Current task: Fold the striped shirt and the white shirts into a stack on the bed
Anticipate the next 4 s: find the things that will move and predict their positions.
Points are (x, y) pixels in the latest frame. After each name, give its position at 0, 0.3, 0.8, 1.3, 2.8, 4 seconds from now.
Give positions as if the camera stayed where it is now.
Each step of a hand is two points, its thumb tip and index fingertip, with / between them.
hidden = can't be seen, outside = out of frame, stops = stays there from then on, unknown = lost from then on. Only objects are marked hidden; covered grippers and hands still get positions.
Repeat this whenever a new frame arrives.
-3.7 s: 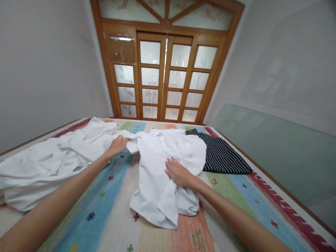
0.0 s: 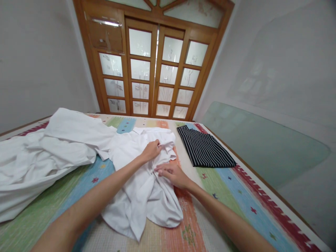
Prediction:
white button-up shirt: (147, 175) (146, 174) (147, 174) (153, 172) (146, 177) (147, 177)
left hand: (159, 147)/(160, 148) (148, 145)/(145, 149) (137, 145)/(134, 143) (139, 144)/(135, 140) (141, 141)/(141, 140) (144, 140)/(145, 140)
right hand: (159, 172)/(158, 177) (170, 157)/(171, 152) (184, 138)/(184, 144) unknown

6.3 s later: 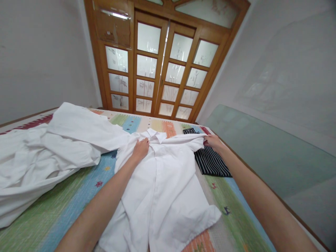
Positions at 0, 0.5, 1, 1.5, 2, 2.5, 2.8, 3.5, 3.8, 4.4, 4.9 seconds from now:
white button-up shirt: (156, 183) (157, 183) (157, 183) (155, 184) (155, 185) (155, 182) (155, 178) (153, 173) (154, 173) (154, 171) (154, 170)
left hand: (148, 142)/(149, 144) (148, 142)/(149, 144) (149, 143)/(149, 144) (149, 143)/(149, 144) (153, 147)/(154, 144) (152, 148)/(153, 144) (148, 150)/(145, 142) (139, 133)/(139, 134) (139, 135)/(137, 135) (135, 128)/(138, 127) (131, 128)/(125, 129)

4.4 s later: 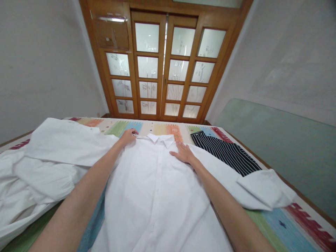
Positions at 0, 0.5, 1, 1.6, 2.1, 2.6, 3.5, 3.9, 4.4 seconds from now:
left hand: (135, 138)/(138, 135) (129, 138)/(123, 140) (125, 140)/(116, 137) (113, 137)/(112, 137) (143, 151)/(141, 144) (146, 151)/(143, 142) (146, 148)/(147, 149) (146, 148)/(150, 145) (152, 144)/(150, 142)

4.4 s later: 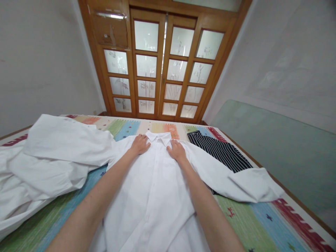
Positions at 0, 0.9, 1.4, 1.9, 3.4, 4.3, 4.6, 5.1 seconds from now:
white button-up shirt: (152, 185) (152, 185) (151, 184) (151, 183) (151, 192) (152, 211) (152, 228) (152, 228)
left hand: (149, 143)/(147, 140) (148, 141)/(146, 139) (142, 138)/(143, 137) (143, 136)/(144, 137) (150, 156)/(150, 148) outside/(90, 235) outside/(74, 249) outside
right hand: (169, 147)/(171, 141) (169, 146)/(171, 141) (168, 147)/(171, 141) (168, 147)/(171, 141) (165, 147)/(165, 142) outside outside outside

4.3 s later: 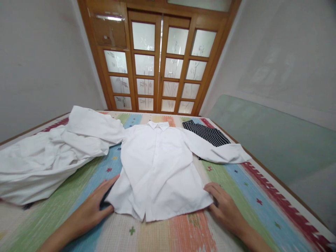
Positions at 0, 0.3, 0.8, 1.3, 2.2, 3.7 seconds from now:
white button-up shirt: (156, 165) (157, 166) (157, 170) (156, 172) stops
left hand: (110, 203)/(118, 178) (105, 190)/(113, 177) (84, 220)/(95, 198) (81, 228)/(92, 207) (74, 238)/(90, 213) (127, 206)/(128, 190)
right hand: (208, 198)/(203, 195) (223, 200)/(221, 198) (233, 220)/(221, 203) (219, 242)/(207, 222) (154, 232)/(150, 221) (179, 233)/(171, 236)

